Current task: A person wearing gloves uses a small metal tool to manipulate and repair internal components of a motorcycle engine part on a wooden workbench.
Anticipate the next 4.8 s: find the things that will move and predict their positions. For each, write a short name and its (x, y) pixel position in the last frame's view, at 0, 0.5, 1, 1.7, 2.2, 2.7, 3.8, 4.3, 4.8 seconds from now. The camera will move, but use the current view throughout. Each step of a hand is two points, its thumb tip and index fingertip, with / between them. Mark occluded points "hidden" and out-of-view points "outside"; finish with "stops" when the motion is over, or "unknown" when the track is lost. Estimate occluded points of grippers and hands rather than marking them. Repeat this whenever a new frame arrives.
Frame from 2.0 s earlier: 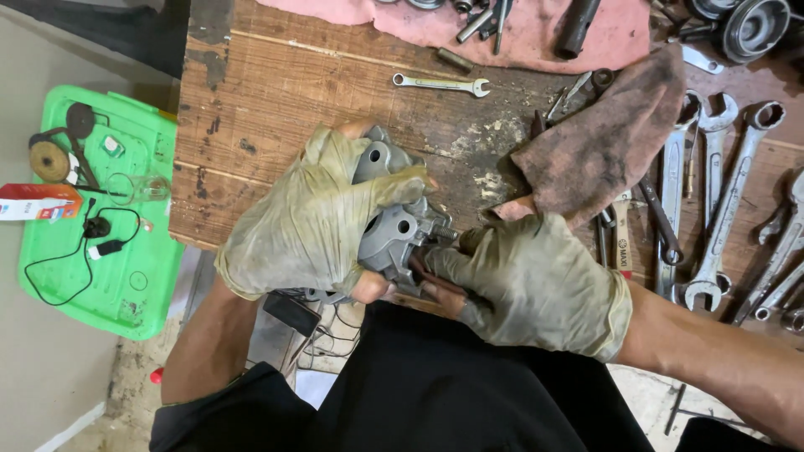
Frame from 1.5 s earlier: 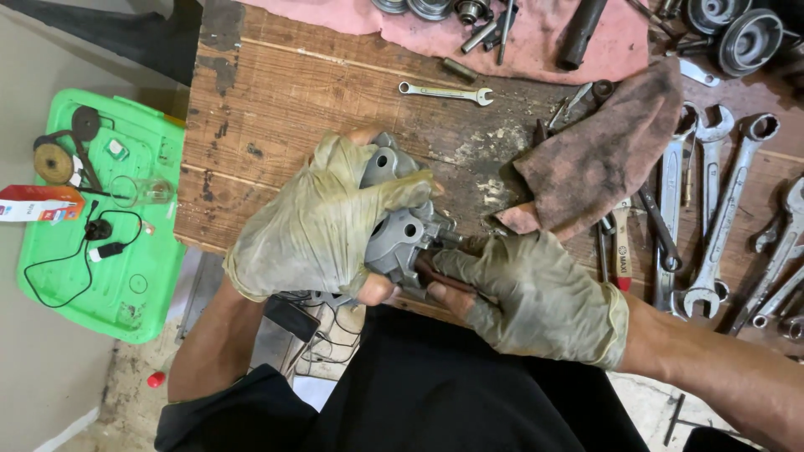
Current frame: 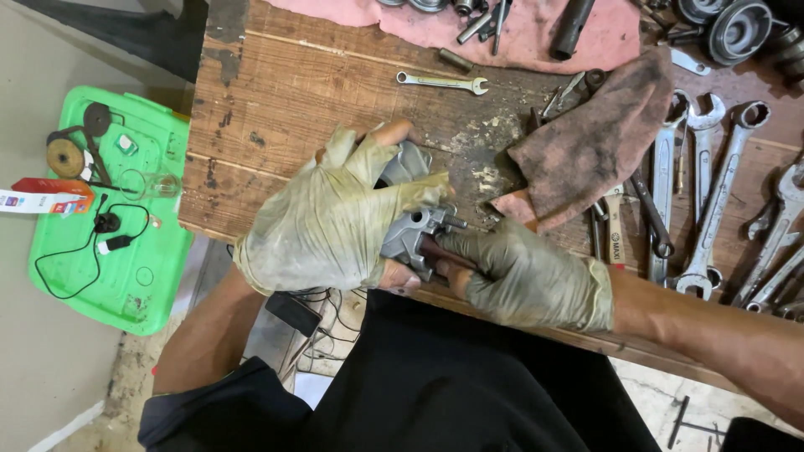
folded brown sandpaper tool: (446, 256) (441, 239) (436, 254) (435, 247) (434, 240) (437, 249) (433, 232) (438, 248) (441, 271)
right hand: (447, 265)/(417, 246) (467, 241)/(431, 225) (436, 263)/(410, 248) (434, 264)/(470, 295) (445, 243)/(444, 235) (435, 266)/(403, 244) (472, 217)/(416, 224) (436, 264)/(425, 274) (459, 261)/(421, 238)

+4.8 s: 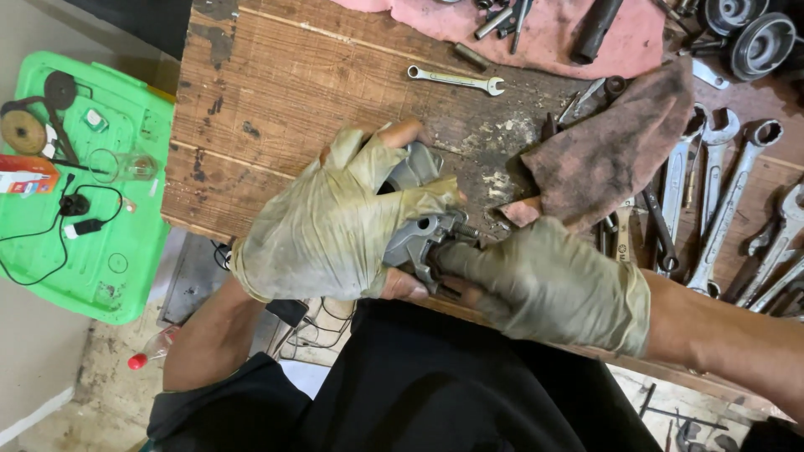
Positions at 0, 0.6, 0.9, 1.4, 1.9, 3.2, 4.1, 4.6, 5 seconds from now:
grey aluminium cylinder head: (406, 225) (406, 230) (409, 228) (409, 228) (410, 231) (413, 236) stops
folded brown sandpaper tool: (454, 282) (455, 257) (458, 253) (455, 287) (449, 280) (458, 267) (464, 264) (459, 296) (463, 295)
left hand: (421, 297)/(454, 189) (407, 296)/(454, 195) (418, 300)/(455, 195) (417, 303)/(456, 197) (416, 300)/(459, 196) (421, 305)/(462, 197) (425, 301)/(467, 201) stops
right hand: (473, 273)/(433, 247) (453, 268)/(443, 221) (489, 238)/(444, 217) (463, 295)/(452, 265) (462, 282)/(442, 260) (470, 283)/(437, 288) (477, 278)/(442, 278) (472, 303)/(455, 285) (471, 303)/(439, 270)

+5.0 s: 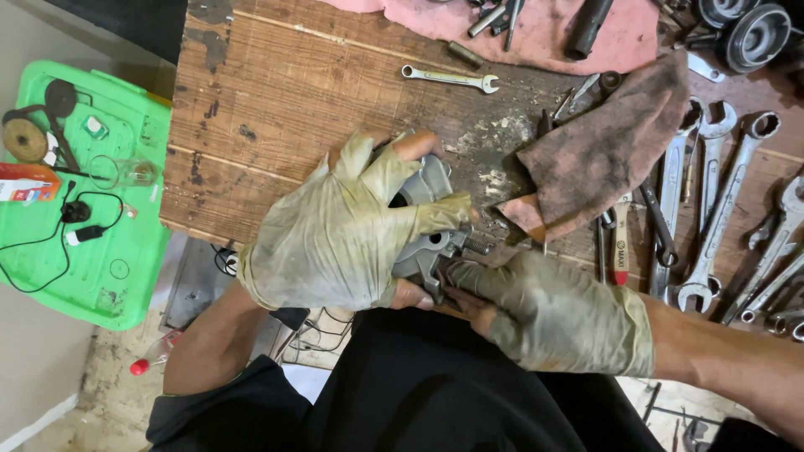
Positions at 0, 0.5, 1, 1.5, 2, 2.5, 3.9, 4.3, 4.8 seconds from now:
folded brown sandpaper tool: (460, 295) (470, 271) (464, 267) (468, 267) (462, 275) (465, 265) (477, 272) (480, 270) (478, 260)
left hand: (417, 305)/(467, 203) (419, 304)/(472, 209) (414, 309)/(467, 209) (418, 300)/(473, 206) (414, 302)/(465, 209) (418, 310)/(475, 216) (433, 308)/(485, 214) (424, 305)/(478, 210) (432, 297)/(482, 202)
right hand: (469, 303)/(436, 271) (478, 291)/(523, 342) (467, 281)/(440, 248) (482, 287)/(503, 318) (456, 291)/(457, 305) (472, 286)/(446, 254) (479, 292)/(475, 300) (484, 283)/(465, 253) (477, 280)/(499, 299)

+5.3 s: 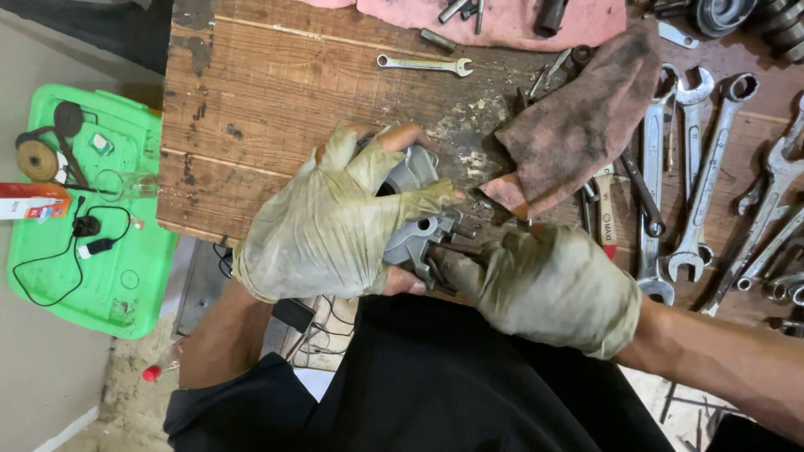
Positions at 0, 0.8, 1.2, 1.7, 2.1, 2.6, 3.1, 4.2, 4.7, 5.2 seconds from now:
grey aluminium cylinder head: (404, 226) (403, 212) (402, 214) (401, 216) (410, 222) (411, 229) (415, 228) (414, 232) (419, 237) (421, 229)
folded brown sandpaper tool: (456, 249) (519, 266) (500, 276) (451, 245) (463, 261) (456, 260) (463, 260) (466, 253) (451, 270) (466, 259)
left hand: (414, 293)/(454, 192) (416, 280)/(443, 181) (416, 282)/(443, 182) (413, 287)/(445, 186) (416, 293)/(457, 188) (413, 294)/(463, 206) (421, 294)/(468, 199) (420, 294)/(464, 203) (423, 300)/(471, 203) (428, 294)/(475, 192)
right hand: (445, 274)/(433, 235) (535, 288)/(490, 268) (501, 281)/(463, 250) (457, 254)/(423, 232) (473, 293)/(478, 306) (481, 257)/(454, 223) (475, 289)/(460, 291) (455, 270)/(431, 235) (469, 276)/(432, 260) (471, 284)/(452, 277)

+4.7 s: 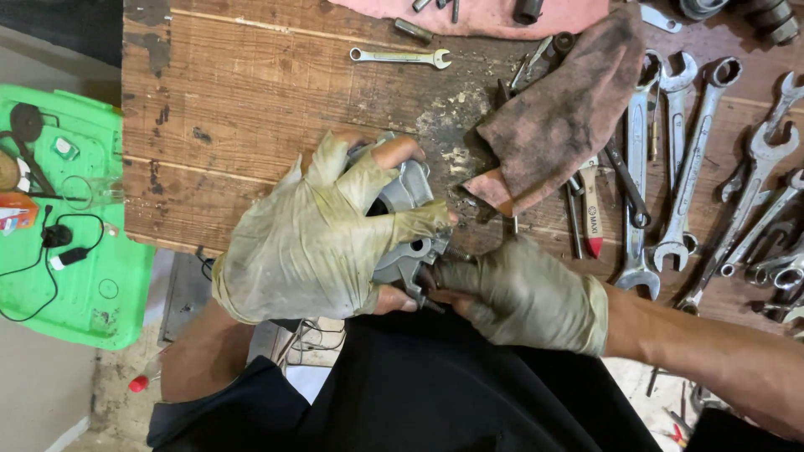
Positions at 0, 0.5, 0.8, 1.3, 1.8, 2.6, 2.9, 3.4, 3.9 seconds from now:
grey aluminium cylinder head: (397, 245) (399, 237) (400, 240) (395, 237) (401, 237) (391, 236) (398, 241) (392, 232) (383, 224)
folded brown sandpaper tool: (431, 279) (447, 263) (448, 285) (444, 263) (451, 262) (450, 269) (450, 265) (471, 276) (508, 264)
left hand: (404, 308)/(449, 207) (409, 303)/(452, 197) (408, 303)/(451, 199) (408, 303)/(442, 195) (406, 305)/(452, 199) (407, 305)/(444, 204) (399, 307)/(450, 205) (401, 303)/(440, 206) (402, 296)/(427, 200)
right hand: (449, 285)/(411, 269) (453, 289)/(433, 283) (458, 282)/(421, 263) (456, 280)/(447, 288) (447, 287)/(419, 258) (446, 293)/(455, 309) (456, 260)/(500, 261) (498, 290)/(445, 293) (534, 288)/(489, 260)

